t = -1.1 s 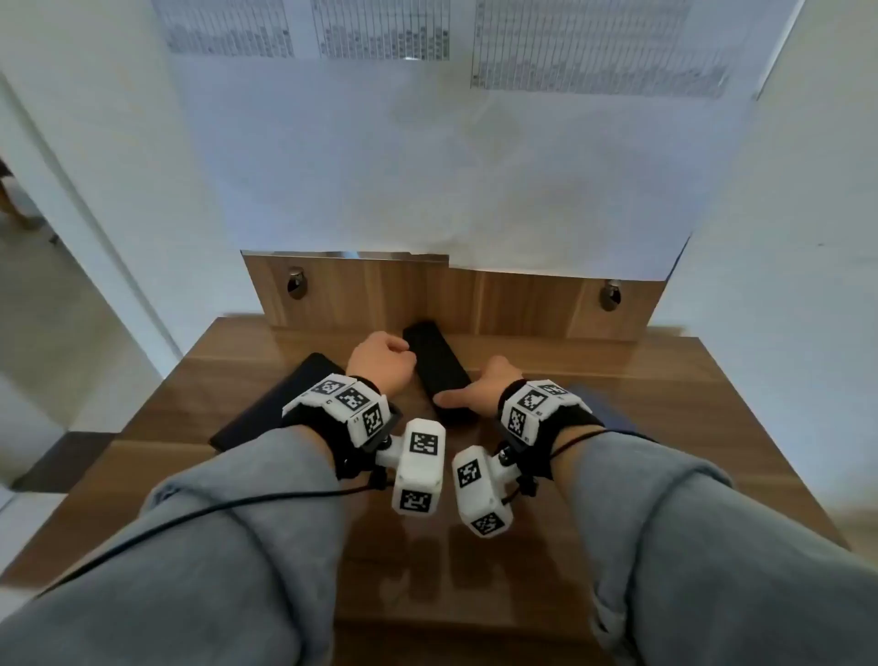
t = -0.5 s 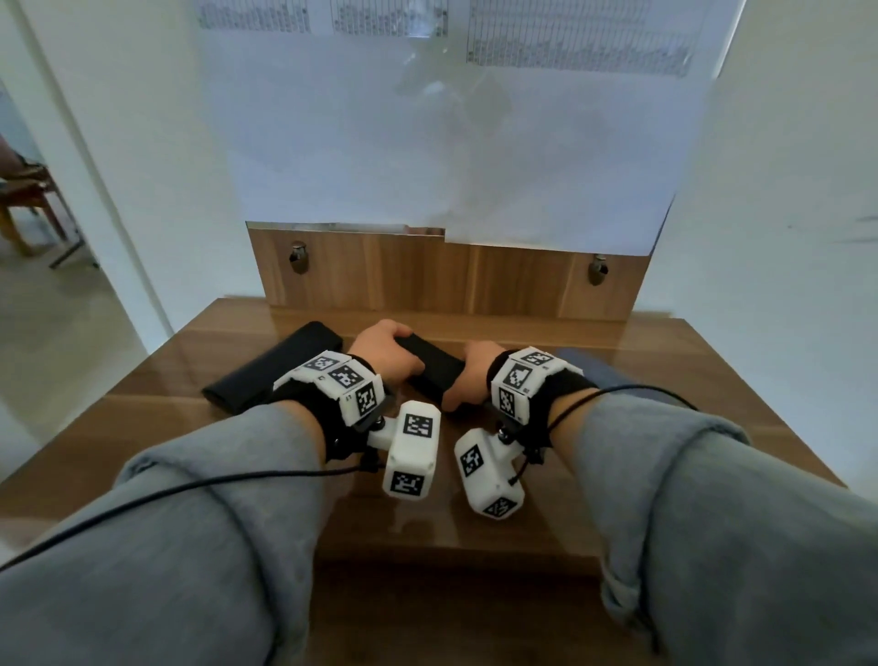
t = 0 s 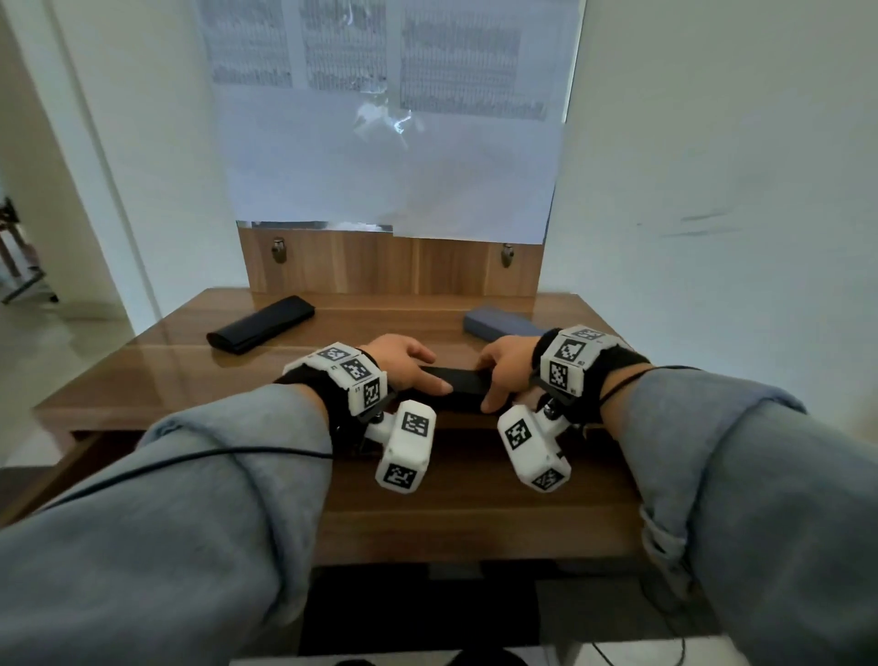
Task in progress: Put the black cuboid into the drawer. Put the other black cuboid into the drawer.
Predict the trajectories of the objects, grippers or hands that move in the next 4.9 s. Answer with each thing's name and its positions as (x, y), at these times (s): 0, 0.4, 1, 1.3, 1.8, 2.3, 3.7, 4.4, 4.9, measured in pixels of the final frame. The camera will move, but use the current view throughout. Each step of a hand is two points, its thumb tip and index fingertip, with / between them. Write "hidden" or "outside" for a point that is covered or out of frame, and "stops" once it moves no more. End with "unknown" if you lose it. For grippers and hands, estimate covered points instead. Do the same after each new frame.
black cuboid case: (456, 389) (530, 440) (562, 464) (560, 461) (535, 459) stops
long black cuboid case: (261, 324) (261, 324) (261, 324) (261, 324) (261, 324) (261, 324) (393, 385) (539, 482) (558, 493)
left hand: (448, 385)/(434, 357) (501, 462)/(493, 424) (547, 487)/(525, 451) (527, 474)/(531, 461) (532, 458)/(528, 445) (343, 344)/(338, 333) (358, 406)/(358, 388) (514, 494)/(509, 461) (529, 511)/(529, 468)
right hand: (482, 409)/(477, 382) (583, 460)/(551, 420) (597, 465)/(588, 440) (586, 466)/(592, 460) (552, 448)/(549, 446) (375, 356)/(372, 358) (422, 398)/(411, 348) (588, 505)/(567, 461) (603, 521)/(588, 480)

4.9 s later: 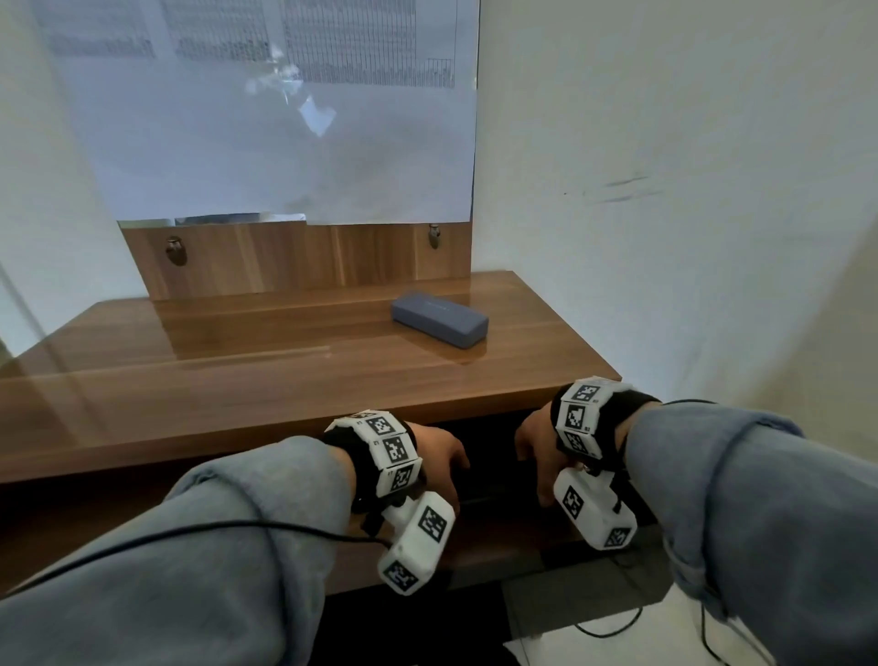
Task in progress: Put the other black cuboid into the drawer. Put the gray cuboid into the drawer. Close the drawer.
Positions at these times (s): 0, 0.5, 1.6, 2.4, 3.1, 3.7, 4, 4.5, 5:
long black cuboid case: (494, 483) (516, 494) (516, 494) (516, 494) (516, 494) hidden hidden hidden hidden
gray cuboid case: (439, 319) (439, 319) (439, 332) (519, 478) (537, 521) hidden hidden hidden hidden
wooden drawer with black front: (357, 563) (357, 563) (357, 563) (357, 563) (357, 563) (357, 563) (336, 550) (346, 506) (339, 467)
left hand: (464, 508)/(466, 460) (475, 493)/(476, 453) (411, 363)/(390, 324) (469, 511)/(456, 474) (492, 550)/(477, 528) (360, 561)/(352, 526) (254, 637)/(271, 500) (280, 525)/(287, 405) (276, 445)/(278, 410)
right hand: (540, 507)/(526, 463) (524, 466)/(520, 463) (453, 361)/(477, 345) (598, 482)/(555, 445) (594, 500)/(547, 470) (365, 576)/(369, 531) (312, 635)/(319, 541) (326, 523)/(323, 407) (334, 446)/(323, 400)

